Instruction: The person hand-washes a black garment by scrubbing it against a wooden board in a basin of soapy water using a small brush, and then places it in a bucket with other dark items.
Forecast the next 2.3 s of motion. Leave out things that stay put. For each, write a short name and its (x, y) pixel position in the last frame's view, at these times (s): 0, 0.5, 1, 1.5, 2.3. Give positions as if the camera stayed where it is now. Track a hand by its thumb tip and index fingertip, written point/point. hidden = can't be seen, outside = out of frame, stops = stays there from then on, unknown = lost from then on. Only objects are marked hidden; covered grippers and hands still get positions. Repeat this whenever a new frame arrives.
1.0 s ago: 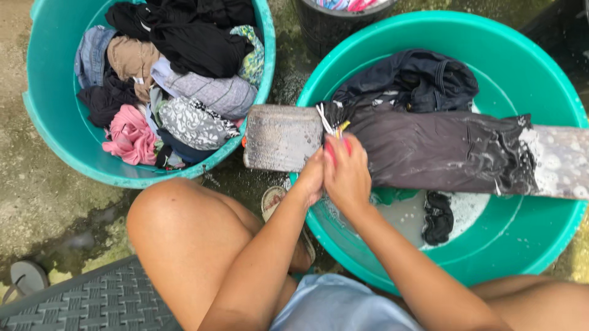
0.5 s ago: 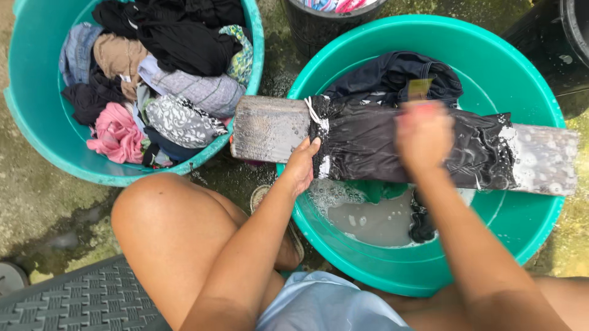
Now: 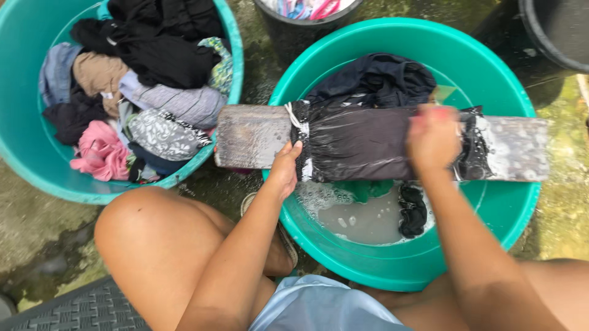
black garment with white drawstring: (385, 143) (391, 140) (390, 125) (381, 145) (397, 145)
small pink, yellow and blue scrub brush: (434, 118) (448, 110) (505, 154) (353, 216) (307, 139)
left hand: (303, 142)/(309, 134) (305, 133)/(312, 132) (309, 93)/(319, 97) (288, 129)/(301, 136) (289, 130)/(304, 130)
right hand: (413, 119)/(417, 111) (427, 114)/(444, 102) (485, 150)/(506, 132) (349, 222)/(343, 207) (313, 143)/(314, 129)

